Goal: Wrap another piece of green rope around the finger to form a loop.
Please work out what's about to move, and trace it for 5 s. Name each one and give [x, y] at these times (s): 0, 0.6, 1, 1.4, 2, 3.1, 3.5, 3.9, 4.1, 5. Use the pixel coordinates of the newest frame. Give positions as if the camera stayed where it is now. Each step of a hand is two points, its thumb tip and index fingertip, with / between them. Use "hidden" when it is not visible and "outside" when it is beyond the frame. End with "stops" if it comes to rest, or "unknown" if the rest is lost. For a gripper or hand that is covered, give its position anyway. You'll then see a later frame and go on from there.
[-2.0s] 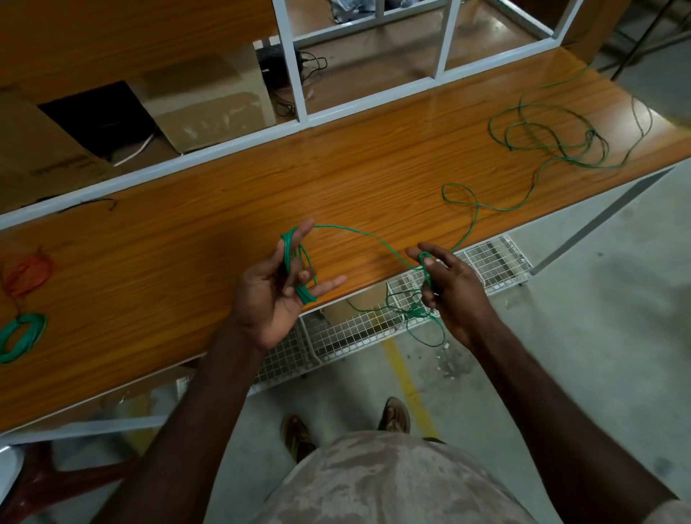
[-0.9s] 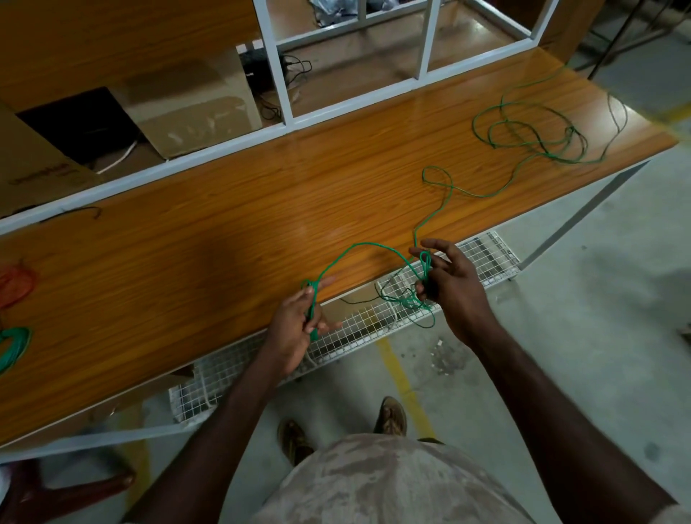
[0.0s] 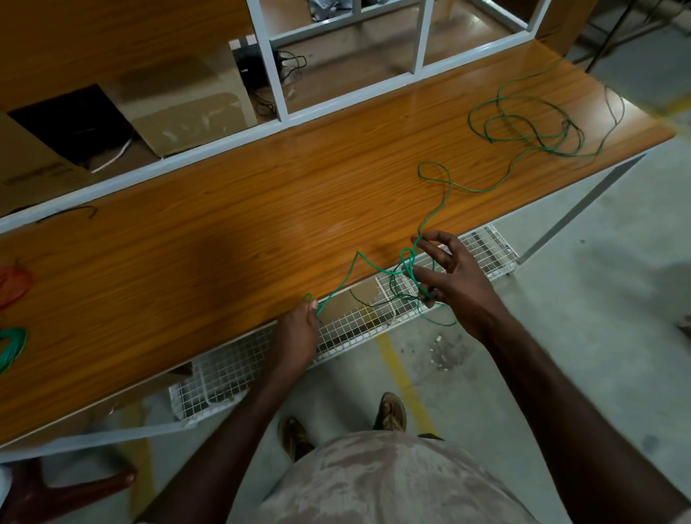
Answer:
long green rope: [322, 305] [315, 303] [327, 276] [317, 259] [278, 254] [398, 273] [424, 270] [413, 260] [411, 267] [469, 314]
left hand: [310, 303]/[312, 317] [304, 296]/[303, 311] [324, 275]/[325, 291] [308, 257]/[319, 276] [263, 248]/[278, 269] [386, 267]/[403, 284] [415, 260]/[435, 272] [396, 257]/[417, 268] [395, 254]/[416, 266] [378, 280]/[391, 293]
right hand: [413, 270]/[424, 241] [409, 282]/[414, 240] [413, 266]/[420, 248] [413, 265]/[411, 263] [477, 232]/[468, 235] [479, 212]/[471, 213] [475, 211]/[468, 215] [469, 223]/[451, 211] [438, 257]/[440, 230] [469, 269]/[465, 231]

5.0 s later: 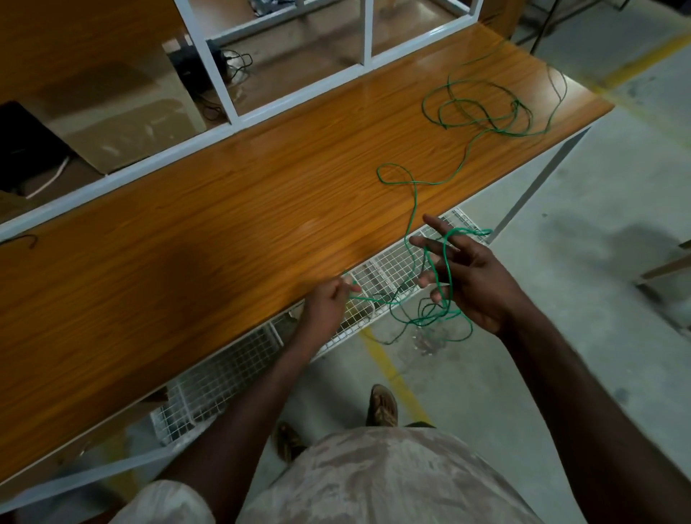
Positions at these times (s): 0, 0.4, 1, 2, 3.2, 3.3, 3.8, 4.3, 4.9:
long green rope: [437, 305] [434, 273] [428, 269] [416, 224] [397, 205] [384, 216] [366, 276] [356, 266] [291, 239]
left hand: [346, 280]/[361, 292] [421, 307]/[436, 317] [412, 265]/[423, 279] [323, 233]/[359, 240] [346, 250]/[354, 238] [333, 228]/[343, 216] [357, 230]/[359, 232] [342, 244]/[367, 266] [283, 209]/[291, 186]
right hand: [432, 260]/[425, 223] [422, 277]/[412, 238] [429, 286]/[434, 232] [448, 218]/[447, 234] [441, 198]/[430, 208] [421, 207]/[415, 221] [379, 235]/[381, 247] [365, 257]/[353, 246] [320, 321]/[298, 299]

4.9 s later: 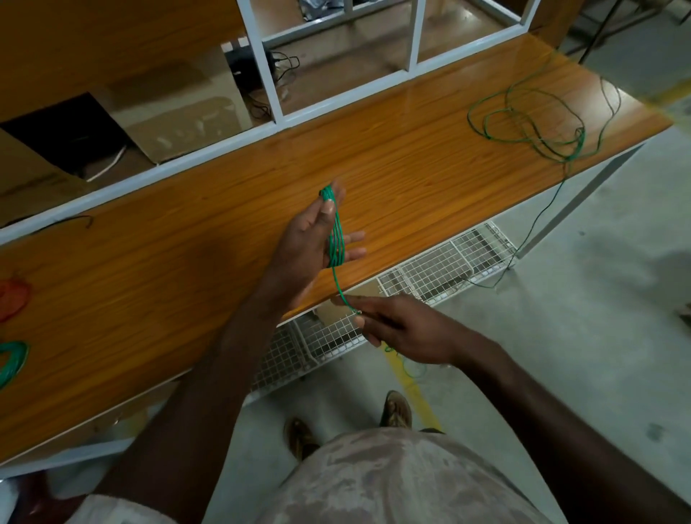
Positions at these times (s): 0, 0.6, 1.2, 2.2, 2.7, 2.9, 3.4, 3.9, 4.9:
long green rope: [336, 236] [357, 273] [339, 233] [365, 250] [350, 253] [375, 267] [348, 243] [321, 223] [356, 261]
left hand: [332, 206]/[339, 184] [356, 258]/[385, 248] [331, 204]/[352, 182] [372, 259]/[383, 235] [352, 263]/[365, 265] [372, 274]/[397, 288] [342, 225]/[370, 211] [319, 205]/[319, 184] [350, 245]/[391, 243]
right hand: [357, 317]/[336, 295] [409, 200]/[407, 215] [367, 284]/[345, 275] [435, 261]/[409, 257] [421, 234]/[415, 243] [413, 209]/[409, 221] [396, 269]/[390, 273] [367, 317]/[349, 299] [396, 243]/[393, 255]

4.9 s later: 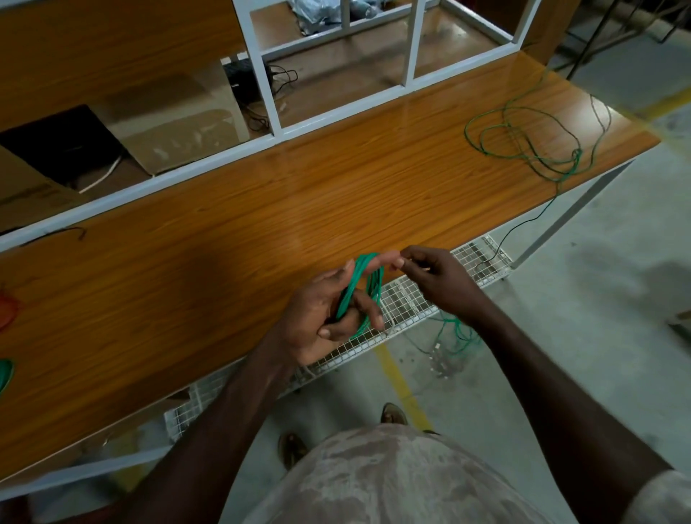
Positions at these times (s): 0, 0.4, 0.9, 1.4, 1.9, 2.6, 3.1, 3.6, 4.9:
long green rope: [358, 279] [327, 214] [361, 259] [358, 286] [333, 255] [341, 260] [324, 229] [331, 248] [318, 240]
left hand: [354, 264]/[395, 261] [314, 193]/[348, 176] [364, 266]/[374, 253] [355, 269]/[394, 269] [326, 243]/[368, 236] [337, 243]/[374, 238] [314, 208]/[349, 195] [345, 260]/[343, 246] [305, 209]/[313, 197]
right hand: [398, 260]/[395, 272] [379, 298]/[366, 311] [403, 277]/[406, 290] [398, 252]/[401, 264] [408, 304]/[403, 297] [450, 287]/[426, 253] [379, 306]/[373, 319] [385, 335]/[374, 342] [346, 332]/[333, 307]

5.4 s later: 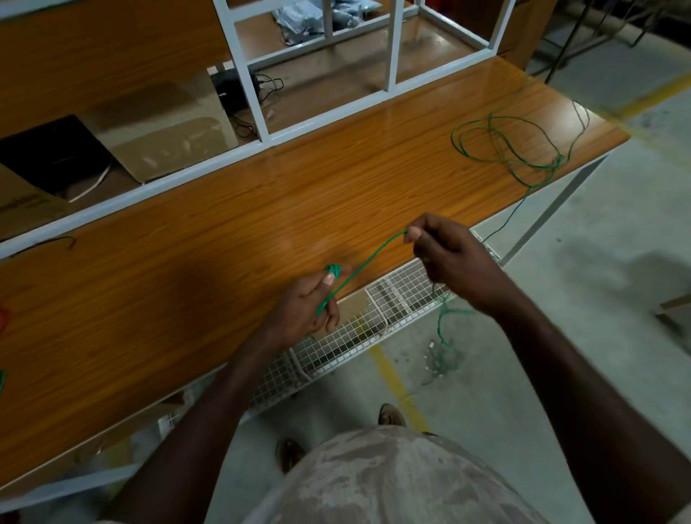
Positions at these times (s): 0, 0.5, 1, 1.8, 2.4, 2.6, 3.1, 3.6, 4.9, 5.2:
long green rope: [331, 281] [340, 272] [315, 242] [340, 285] [343, 273] [331, 239] [330, 222] [353, 284] [207, 259] [209, 230]
left hand: [330, 275]/[343, 286] [336, 259]/[377, 254] [304, 217]/[319, 202] [333, 274]/[357, 264] [336, 258]/[381, 247] [321, 223]/[366, 205] [320, 198]/[323, 181] [349, 273]/[364, 266] [175, 240]/[220, 228] [178, 209]/[214, 194]
right hand: [412, 231]/[410, 244] [398, 237]/[399, 248] [359, 308]/[346, 305] [412, 212]/[413, 234] [381, 266]/[383, 281] [371, 308]/[364, 314] [361, 350]/[352, 353] [425, 253]/[423, 270] [266, 239]/[270, 253] [272, 244]/[266, 252]

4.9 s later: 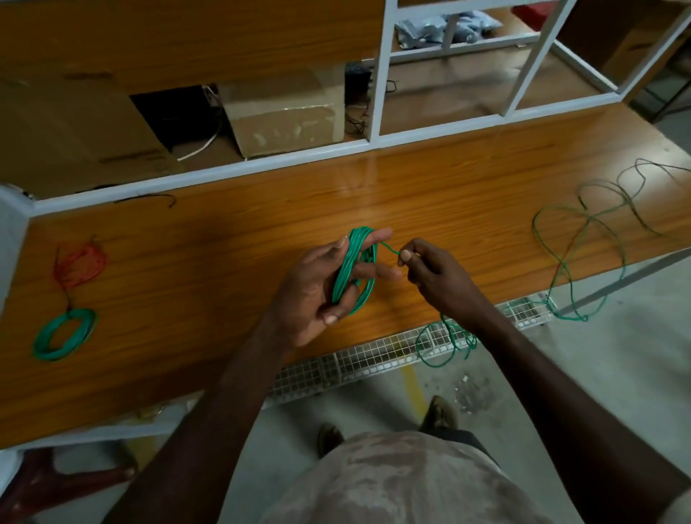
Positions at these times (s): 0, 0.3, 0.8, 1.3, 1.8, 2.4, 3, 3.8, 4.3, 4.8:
long green rope: [351, 261] [357, 231] [408, 176] [425, 232] [387, 238] [343, 248] [405, 224] [458, 287] [462, 216] [439, 210]
left hand: [345, 240]/[385, 237] [350, 208]/[378, 198] [422, 179]/[404, 155] [433, 237]/[429, 257] [390, 245]/[392, 255] [341, 253]/[348, 267] [413, 226]/[416, 237] [460, 268]/[481, 282] [470, 185]/[475, 179] [457, 219]/[441, 222]
right hand: [404, 252]/[403, 267] [404, 258]/[395, 265] [459, 294]/[435, 281] [483, 234]/[472, 245] [549, 192]/[540, 200] [597, 197]/[592, 200] [489, 275]/[468, 254] [504, 233]/[506, 238] [462, 260]/[452, 260] [478, 294]/[462, 286]

